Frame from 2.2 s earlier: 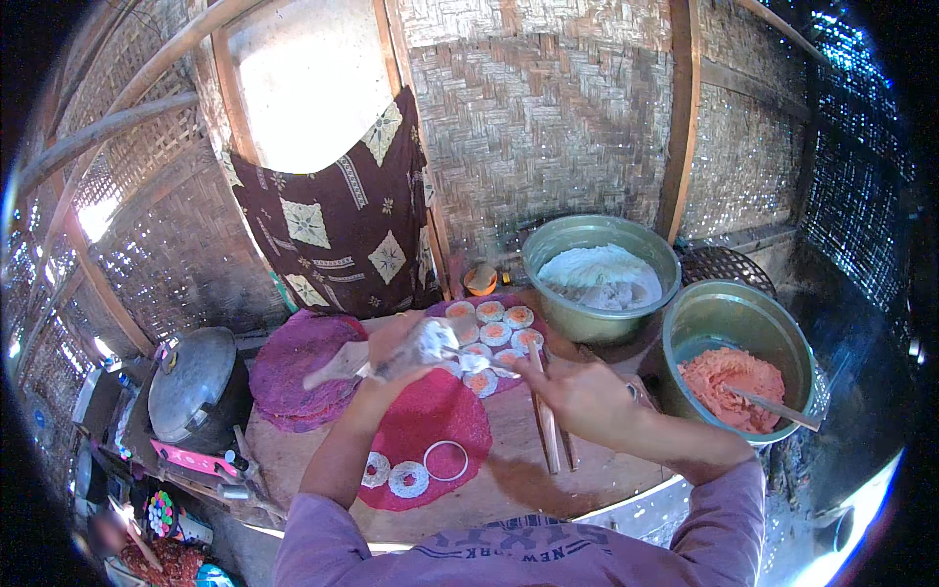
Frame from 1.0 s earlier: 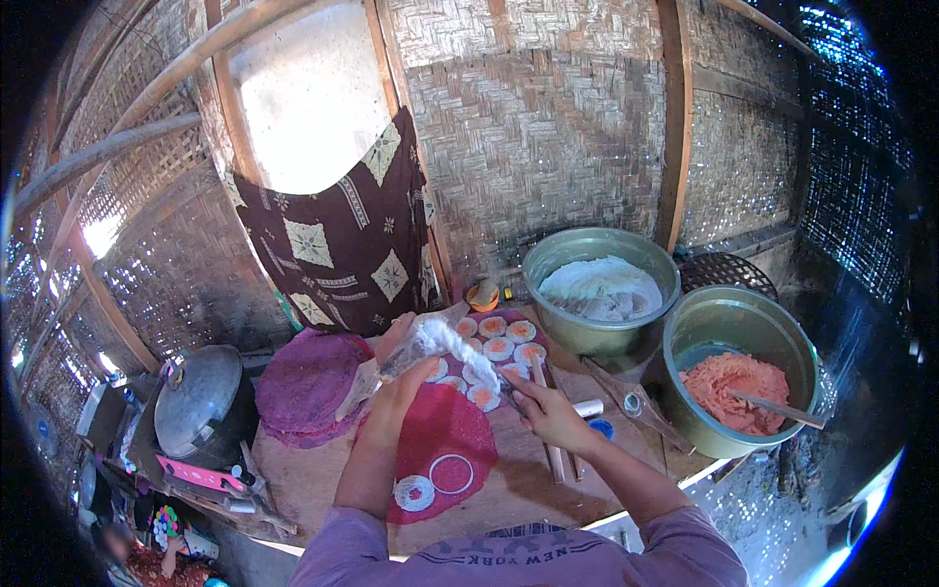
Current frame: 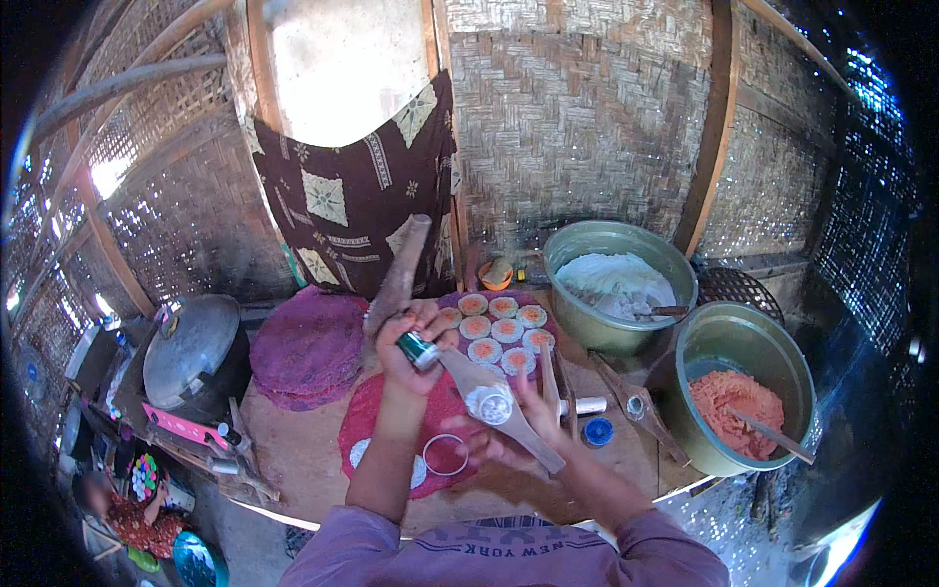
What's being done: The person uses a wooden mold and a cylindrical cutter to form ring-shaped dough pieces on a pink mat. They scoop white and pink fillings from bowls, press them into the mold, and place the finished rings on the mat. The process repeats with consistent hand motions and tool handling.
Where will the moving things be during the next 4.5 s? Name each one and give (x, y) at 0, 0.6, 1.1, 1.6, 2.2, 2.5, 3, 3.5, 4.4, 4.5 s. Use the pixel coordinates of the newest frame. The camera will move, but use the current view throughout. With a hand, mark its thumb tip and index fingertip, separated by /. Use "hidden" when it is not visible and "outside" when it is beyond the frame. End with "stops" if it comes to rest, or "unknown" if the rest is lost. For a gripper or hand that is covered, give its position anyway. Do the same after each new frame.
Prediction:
wooden dough press mold with green nozzle: (487, 402) (443, 426) (458, 462) (435, 412) (439, 425) (452, 427) (441, 441) (448, 428) (312, 490) (311, 495)
wooden plunger with white cylinder: (390, 301) (528, 391) (486, 436) (456, 380) (443, 403) (458, 407) (447, 422) (448, 407) (330, 485) (334, 492)
left hand: (404, 322)/(408, 325) (465, 434)/(457, 407) (498, 491)/(506, 460) (347, 332)/(381, 328) (359, 376)/(382, 378) (377, 380)/(399, 382) (366, 388)/(390, 392) (357, 374)/(371, 384) (206, 433)/(262, 480) (213, 447)/(272, 490)
right hand: (523, 370)/(471, 388) (523, 419)/(526, 361) (490, 464)/(489, 410) (487, 373)/(482, 441) (462, 401)/(488, 443) (479, 404)/(512, 442) (474, 420)/(502, 460) (479, 391)/(450, 426) (463, 454)/(448, 435) (463, 457)/(445, 435)

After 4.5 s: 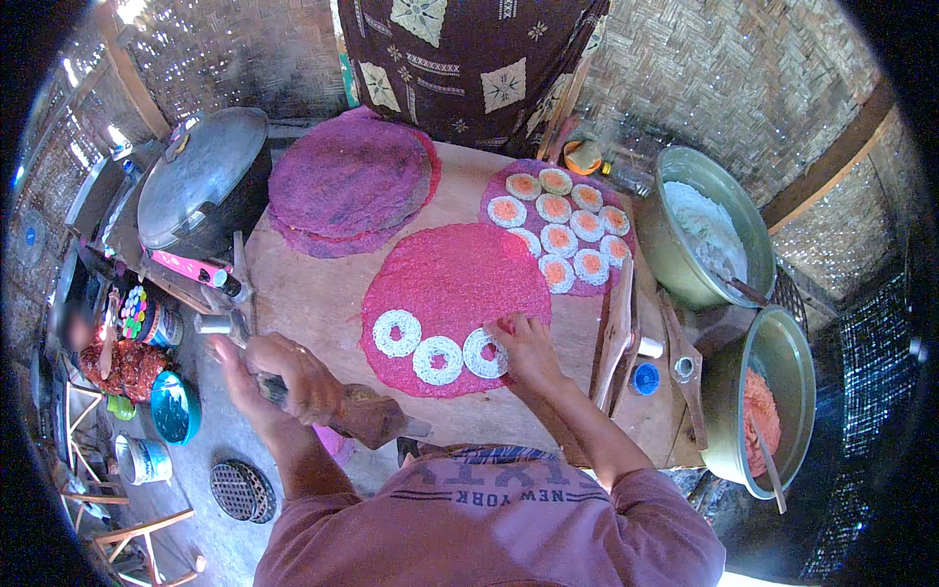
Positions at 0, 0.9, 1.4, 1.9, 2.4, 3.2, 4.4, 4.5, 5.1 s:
wooden dough press mold with green nozzle: (337, 415) (334, 410) (330, 405) (326, 404) (323, 436) (463, 360) (459, 370) (462, 360) (479, 337)
wooden plunger with white cylinder: (370, 414) (375, 421) (373, 419) (370, 418) (359, 436) (473, 336) (468, 351) (471, 342) (479, 314)
white plastic ring: (489, 352) (497, 344) (525, 315) (464, 386) stops
round pink mesh mat: (455, 308) (455, 308) (455, 308) (455, 308) (444, 311) (432, 328) stops
left hand: (200, 340)/(281, 404) (254, 353)/(331, 411) (247, 345)/(325, 408) (243, 342)/(318, 406) (207, 396)/(282, 434) (339, 281)/(373, 292) (359, 291)/(386, 309) (359, 280)/(386, 299) (377, 271)/(386, 288)
right hand: (504, 357)/(492, 328) (519, 328)/(521, 327) (551, 309)/(552, 311) (515, 363)/(513, 356) (440, 392)/(446, 383) (503, 329)/(516, 382) (504, 348)/(533, 389) (503, 337)/(528, 375) (517, 316)/(479, 351)

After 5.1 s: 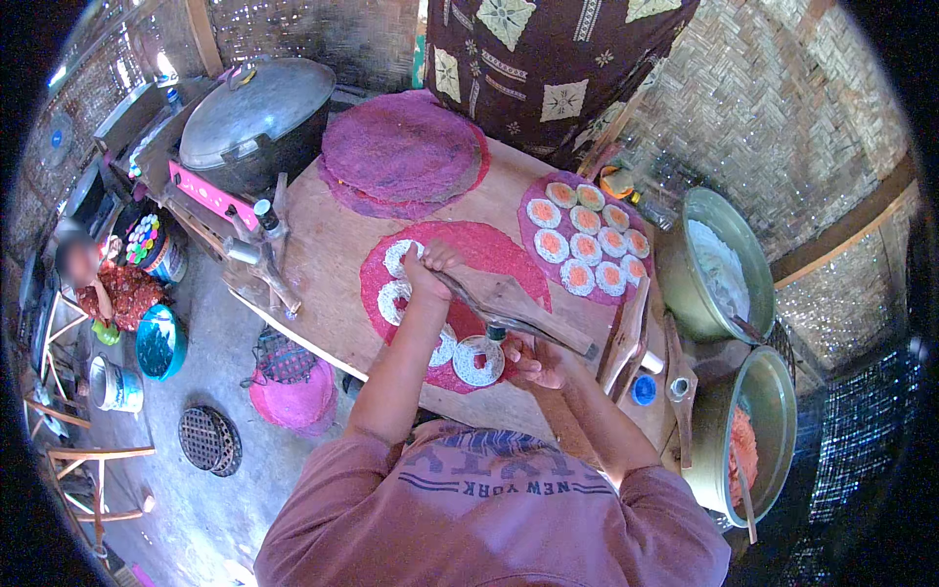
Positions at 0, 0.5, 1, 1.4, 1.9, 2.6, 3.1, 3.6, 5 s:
wooden dough press mold with green nozzle: (499, 320) (470, 309) (335, 365) (326, 361) (331, 357) (499, 351) (592, 369) (614, 317) (540, 213)
wooden plunger with white cylinder: (503, 298) (472, 281) (356, 346) (356, 351) (363, 351) (522, 333) (654, 333) (685, 335) (535, 180)
white plastic ring: (478, 360) (477, 360) (478, 360) (485, 348) (512, 330) (528, 331) stops
wooden-handled spatula coated in white dough: (739, 324) (739, 324) (739, 324) (739, 324) (739, 324) (739, 324) (739, 324) (739, 324) (722, 290)
left hand: (416, 238)/(422, 255) (338, 211)/(362, 241) (182, 294)/(263, 345) (220, 284)/(286, 336) (217, 266)/(283, 331) (527, 371)/(529, 347) (599, 361)/(605, 348) (590, 360)/(617, 340) (556, 240)/(555, 210)
right hand: (541, 305)/(500, 330) (503, 369)/(498, 354) (482, 387)/(485, 333) (490, 379)/(500, 318) (519, 360)/(518, 303) (575, 345)/(571, 382) (629, 359)/(623, 303) (688, 291)/(707, 277) (726, 311)/(725, 309)

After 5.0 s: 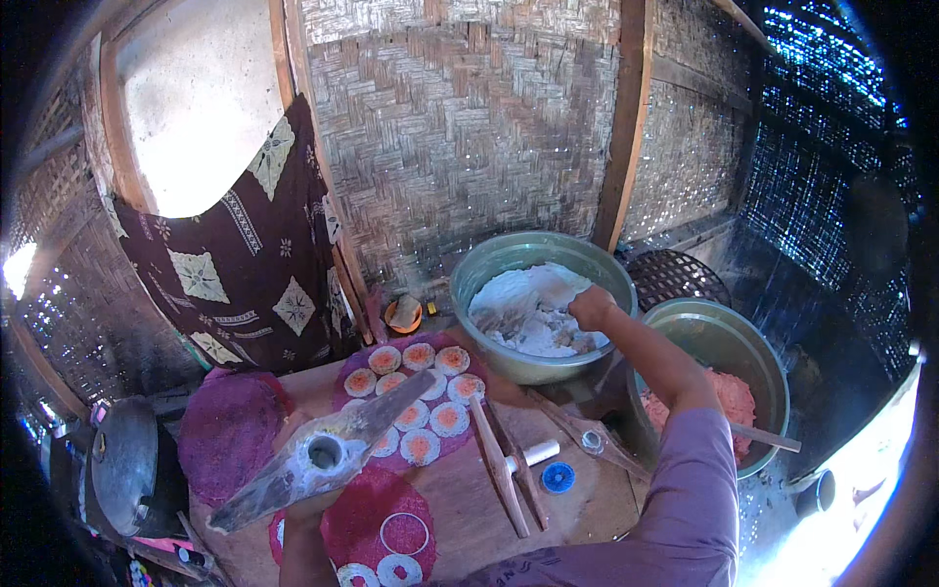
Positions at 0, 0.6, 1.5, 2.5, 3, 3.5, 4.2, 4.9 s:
wooden dough press mold with green nozzle: (323, 452) (361, 416) (369, 454) (325, 431) (254, 455) (213, 515) (332, 514) (406, 565)
wooden plunger with white cylinder: (296, 431) (287, 434) (270, 473) (266, 475) (283, 496) (277, 511) (476, 499) (405, 552)
wooden-handled spatula coated in white dough: (560, 310) (563, 307) (415, 463) (400, 451) (532, 543) (571, 319) (571, 328) (571, 328)
left hand: (352, 461)/(333, 436) (378, 432)/(356, 406) (381, 457)/(365, 422) (343, 420)/(326, 408) (276, 454)/(251, 437) (249, 515)/(227, 488) (360, 513)/(336, 486) outside/(449, 565)
right hand: (582, 319)/(581, 316) (610, 314)/(603, 303) (483, 485)/(443, 460) (430, 493)/(415, 459) (577, 558)/(557, 543) (619, 365)/(610, 338) (475, 496)/(439, 496) outside/(404, 536)

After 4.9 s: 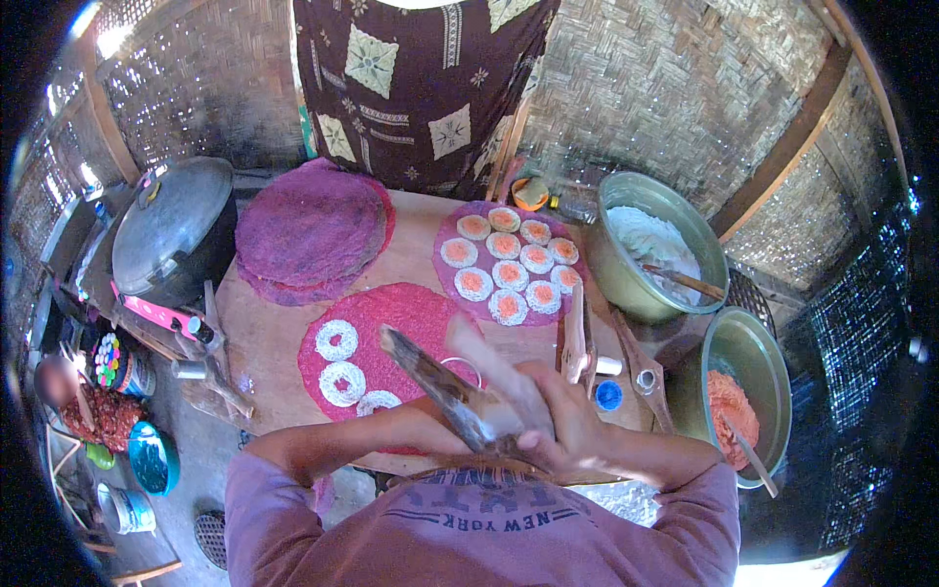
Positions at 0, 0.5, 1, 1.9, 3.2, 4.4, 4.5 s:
wooden dough press mold with green nozzle: (467, 411) (490, 336) (459, 348) (476, 362) (441, 336) (406, 350) (402, 356)
wooden plunger with white cylinder: (514, 386) (558, 298) (484, 324) (487, 339) (446, 312) (410, 325) (407, 332)
left hand: (495, 457)/(504, 428) (422, 259)/(477, 217) (377, 276)/(415, 276) (399, 296)/(429, 302) (341, 272)/(355, 284) (294, 291)/(327, 293) (301, 303)/(330, 305)
right hand: (510, 446)/(516, 370) (611, 332)/(540, 396) (510, 325)/(502, 375) (521, 348)/(542, 391) (474, 368)/(474, 354) (442, 313)/(454, 364) (436, 321)/(461, 366)

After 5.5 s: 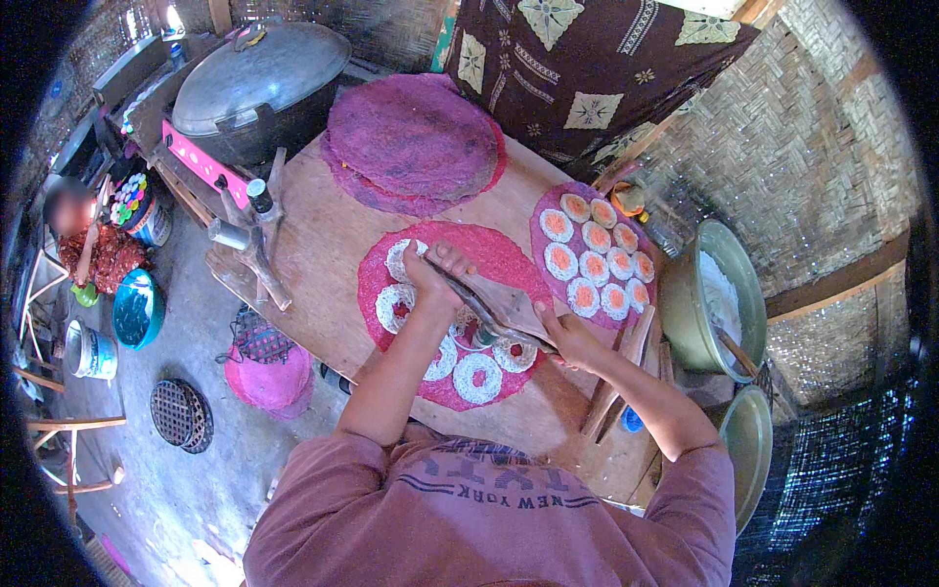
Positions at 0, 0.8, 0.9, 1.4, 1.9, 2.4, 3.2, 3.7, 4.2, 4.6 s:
wooden dough press mold with green nozzle: (487, 320) (483, 295) (483, 292) (441, 265) (420, 275) (430, 261) (602, 404) (620, 343) (586, 266) (619, 183)
wooden plunger with white cylinder: (503, 304) (492, 271) (491, 268) (457, 245) (437, 251) (450, 243) (602, 378) (707, 390) (730, 360) (640, 262)
white plastic ring: (472, 329) (472, 329) (472, 329) (472, 329) (478, 260) (460, 281) (460, 281) (460, 281) (460, 281) hidden
left hand: (417, 238)/(437, 254) (400, 206)/(409, 223) (395, 210)/(404, 226) (316, 177)/(344, 206) (274, 175)/(305, 211) (303, 149)/(349, 178) (617, 420)/(634, 394) (609, 391)/(617, 380) (595, 290)/(601, 268) (638, 216)/(646, 192)
right hand: (538, 304)/(554, 353) (544, 267)/(491, 297) (528, 275)/(482, 299) (501, 315)/(502, 311) (487, 273)/(500, 272) (531, 255)/(510, 273) (641, 350)/(614, 331) (698, 368)/(715, 337) (791, 365)/(787, 361) (723, 323)/(731, 321)

